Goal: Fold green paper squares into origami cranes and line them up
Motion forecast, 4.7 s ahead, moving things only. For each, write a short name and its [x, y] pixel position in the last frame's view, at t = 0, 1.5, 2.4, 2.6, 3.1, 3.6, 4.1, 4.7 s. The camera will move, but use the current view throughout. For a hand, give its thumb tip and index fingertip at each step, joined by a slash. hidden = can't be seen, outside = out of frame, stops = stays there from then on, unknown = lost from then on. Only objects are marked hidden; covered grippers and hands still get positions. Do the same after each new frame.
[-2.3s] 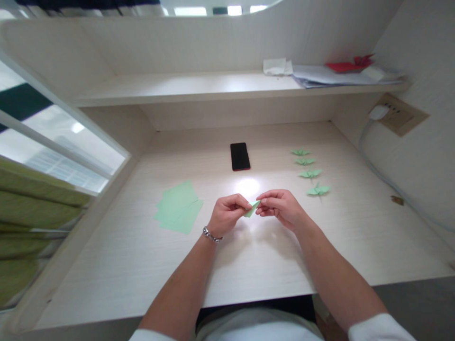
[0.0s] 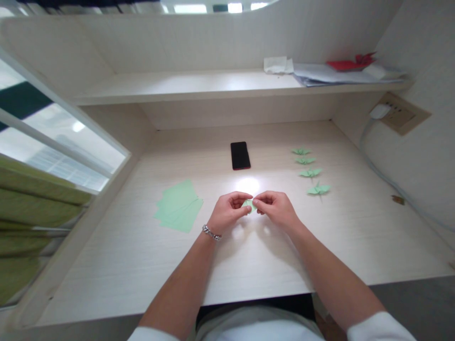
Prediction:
left hand: [253, 209]/[253, 199] [251, 202]/[250, 195] [251, 203]/[245, 193] [250, 202]/[244, 193] [251, 203]/[244, 194] [254, 205]/[247, 197] [254, 206]/[250, 198] [253, 199]/[252, 201]
right hand: [256, 203]/[253, 203] [255, 203]/[253, 202] [258, 199]/[256, 195] [261, 194]/[260, 193] [260, 195]/[259, 194] [256, 203]/[257, 209] [254, 205]/[256, 209] [255, 201]/[256, 206]

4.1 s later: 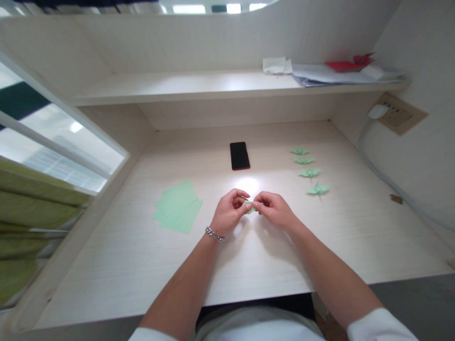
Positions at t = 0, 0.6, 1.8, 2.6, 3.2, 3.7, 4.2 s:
partly folded green origami paper: [250, 206] [250, 205] [239, 198] [255, 212] [257, 206] [253, 207] [252, 204]
left hand: [254, 206]/[249, 199] [253, 199]/[252, 201] [241, 193]/[238, 194] [248, 210]/[251, 213] [253, 203]/[254, 201] [255, 206]/[253, 209] [255, 204]/[253, 206]
right hand: [254, 205]/[256, 209] [255, 202]/[255, 207] [265, 201]/[263, 202] [264, 207]/[262, 210] [265, 201]/[264, 205] [258, 204]/[259, 210] [255, 204]/[256, 206]

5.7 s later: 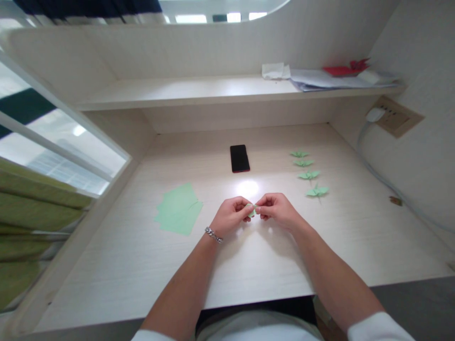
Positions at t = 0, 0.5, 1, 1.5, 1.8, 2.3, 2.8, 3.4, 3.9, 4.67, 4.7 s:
partly folded green origami paper: [253, 209] [255, 206] [254, 203] [252, 193] [252, 194] [254, 199] [251, 198] [251, 199] [250, 200] [252, 203] [252, 203]
left hand: [255, 208]/[253, 209] [255, 205]/[251, 209] [254, 210]/[254, 199] [251, 199]/[249, 197] [254, 201]/[250, 202] [250, 199]/[248, 195] [251, 200]/[248, 192] [249, 199]/[247, 194] [246, 195]/[246, 194] [250, 200]/[248, 197] [250, 200]/[248, 197]
right hand: [255, 210]/[258, 209] [259, 199]/[258, 196] [261, 196]/[260, 190] [255, 199]/[255, 185] [258, 196]/[256, 189] [257, 195]/[256, 197] [254, 200]/[254, 189] [256, 198]/[253, 196] [253, 204]/[250, 197] stops

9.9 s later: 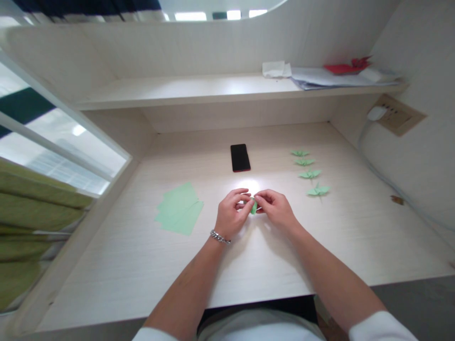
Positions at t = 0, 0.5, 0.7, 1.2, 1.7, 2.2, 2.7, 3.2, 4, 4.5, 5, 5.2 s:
partly folded green origami paper: [254, 206] [255, 197] [255, 197] [250, 200] [247, 198] [245, 198] [244, 198] [248, 195] [247, 199] [248, 201] stops
left hand: [253, 203]/[254, 203] [254, 205]/[257, 203] [250, 201]/[251, 196] [247, 200]/[249, 199] [244, 198]/[247, 194] [243, 198]/[245, 190] [241, 199]/[244, 187] [241, 197]/[240, 183] [248, 194]/[249, 194] [249, 197]/[250, 197] [251, 201]/[253, 196] [251, 202]/[251, 194]

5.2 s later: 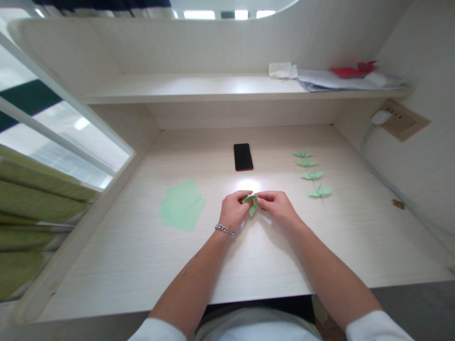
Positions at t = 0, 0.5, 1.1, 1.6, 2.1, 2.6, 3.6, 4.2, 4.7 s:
left hand: [253, 201]/[253, 193] [254, 203]/[256, 193] [257, 205]/[257, 192] [259, 209]/[260, 196] [258, 210]/[261, 197] [262, 206]/[261, 206] [261, 210]/[262, 208] [260, 204]/[260, 199] [258, 203]/[256, 192]

